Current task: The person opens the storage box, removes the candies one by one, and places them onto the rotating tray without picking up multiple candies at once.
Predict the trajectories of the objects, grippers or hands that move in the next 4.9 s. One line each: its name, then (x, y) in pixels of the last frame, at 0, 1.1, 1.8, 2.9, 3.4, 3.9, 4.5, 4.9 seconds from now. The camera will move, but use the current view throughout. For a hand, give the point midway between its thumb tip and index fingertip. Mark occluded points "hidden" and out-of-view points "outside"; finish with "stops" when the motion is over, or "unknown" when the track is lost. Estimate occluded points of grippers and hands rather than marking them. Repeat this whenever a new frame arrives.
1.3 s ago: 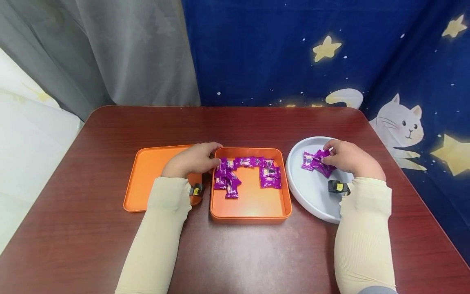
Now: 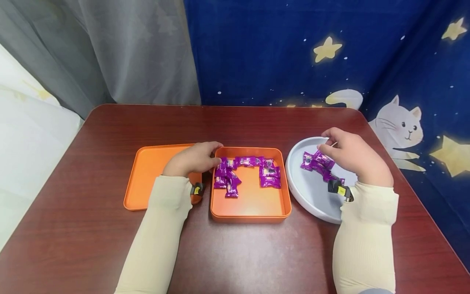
right hand: (316, 145) (260, 156) (246, 163) (250, 167) (254, 169) (253, 169) (255, 165) (255, 164)

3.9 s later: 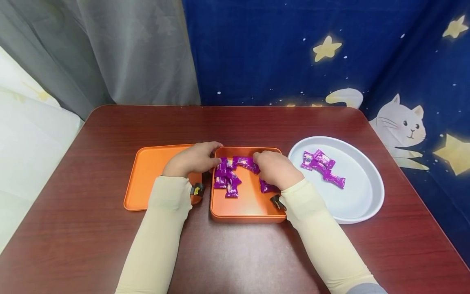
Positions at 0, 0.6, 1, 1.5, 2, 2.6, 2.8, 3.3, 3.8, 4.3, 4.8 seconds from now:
purple wrapped candy: hidden hidden hidden (259, 163) (259, 162) (263, 158) (265, 156) (278, 151) (302, 146) (322, 151) (330, 156)
right hand: (252, 169) (255, 165) (255, 164) (254, 163) (255, 164) (259, 162) (261, 158) (274, 152) (299, 149) (317, 155) (326, 162)

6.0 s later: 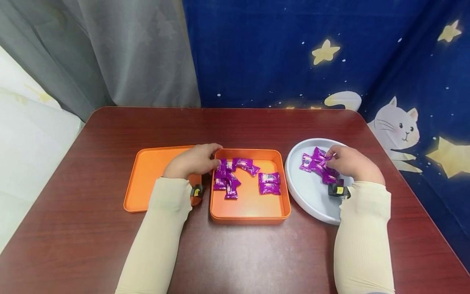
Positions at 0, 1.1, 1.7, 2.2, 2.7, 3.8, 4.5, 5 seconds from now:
right hand: (324, 163) (304, 152) (291, 153) (279, 155) (268, 159) (250, 173) (252, 177) (251, 177)

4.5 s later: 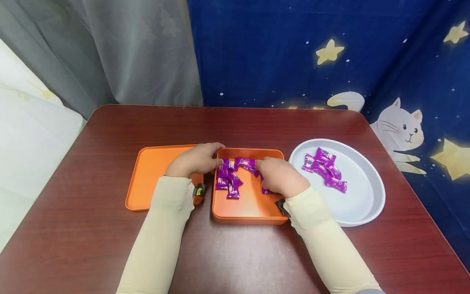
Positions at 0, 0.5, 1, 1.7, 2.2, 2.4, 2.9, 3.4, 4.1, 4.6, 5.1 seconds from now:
purple wrapped candy: hidden hidden hidden hidden hidden hidden (265, 166) (291, 160) (314, 155) (318, 160) (318, 167)
right hand: (254, 176) (254, 177) (254, 176) (252, 173) (254, 170) (255, 168) (261, 164) (285, 152) (310, 150) (313, 155) (312, 159)

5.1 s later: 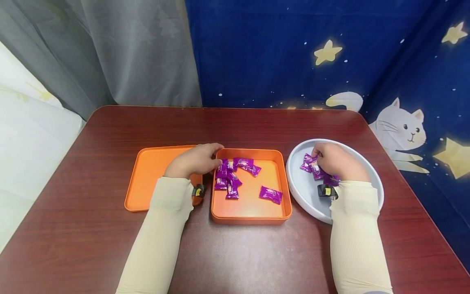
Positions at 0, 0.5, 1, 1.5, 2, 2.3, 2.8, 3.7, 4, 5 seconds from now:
purple wrapped candy: (316, 165) (306, 175) stops
right hand: (311, 159) (312, 159) (310, 156) (301, 155) (283, 158) (278, 159) (264, 162) (250, 181) (252, 185) (251, 187)

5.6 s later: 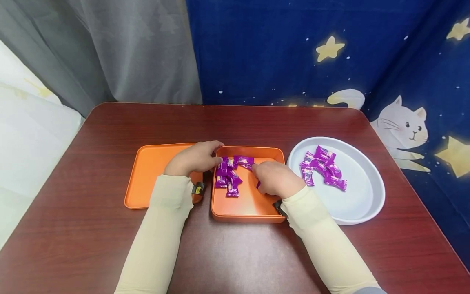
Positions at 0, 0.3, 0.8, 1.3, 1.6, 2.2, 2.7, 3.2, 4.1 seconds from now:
purple wrapped candy: (259, 185) (258, 184) (257, 181) (257, 178) (258, 176) (261, 172) (268, 168) (282, 163) (312, 158)
right hand: (253, 182) (253, 183) (251, 181) (252, 180) (254, 179) (256, 176) (262, 172) (277, 166) (307, 158)

